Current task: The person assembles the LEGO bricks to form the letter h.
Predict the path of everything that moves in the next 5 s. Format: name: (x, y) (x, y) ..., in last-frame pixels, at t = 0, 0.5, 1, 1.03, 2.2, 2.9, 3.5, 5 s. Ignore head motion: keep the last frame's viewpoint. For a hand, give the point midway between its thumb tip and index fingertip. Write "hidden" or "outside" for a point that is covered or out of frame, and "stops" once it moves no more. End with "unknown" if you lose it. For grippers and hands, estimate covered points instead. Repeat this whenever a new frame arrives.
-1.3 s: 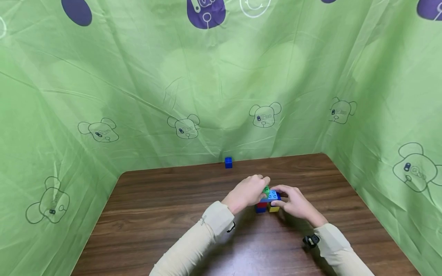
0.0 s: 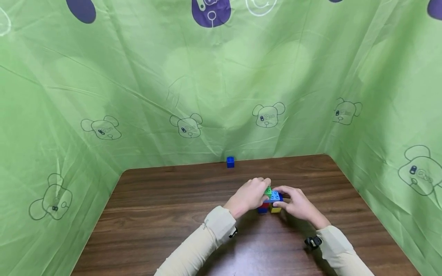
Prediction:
dark blue square LEGO brick: (231, 162) (231, 162) hidden hidden hidden (232, 169) (246, 150) (269, 185)
left hand: (268, 195) (270, 194) (245, 153) (244, 152) (233, 165) (230, 166) (246, 148) (269, 187)

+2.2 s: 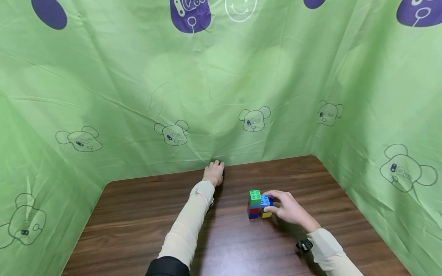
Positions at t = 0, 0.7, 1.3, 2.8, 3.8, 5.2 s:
green square LEGO brick: (255, 197) (255, 197) (255, 197) (255, 197) (255, 197) (246, 196)
dark blue square LEGO brick: hidden (221, 175) (234, 156) (258, 190) (256, 190) (246, 184)
multicolored LEGO arch assembly: (260, 208) (260, 208) (260, 208) (260, 208) (260, 208) (251, 207)
left hand: (222, 170) (219, 172) (234, 154) (258, 193) (256, 193) (244, 199)

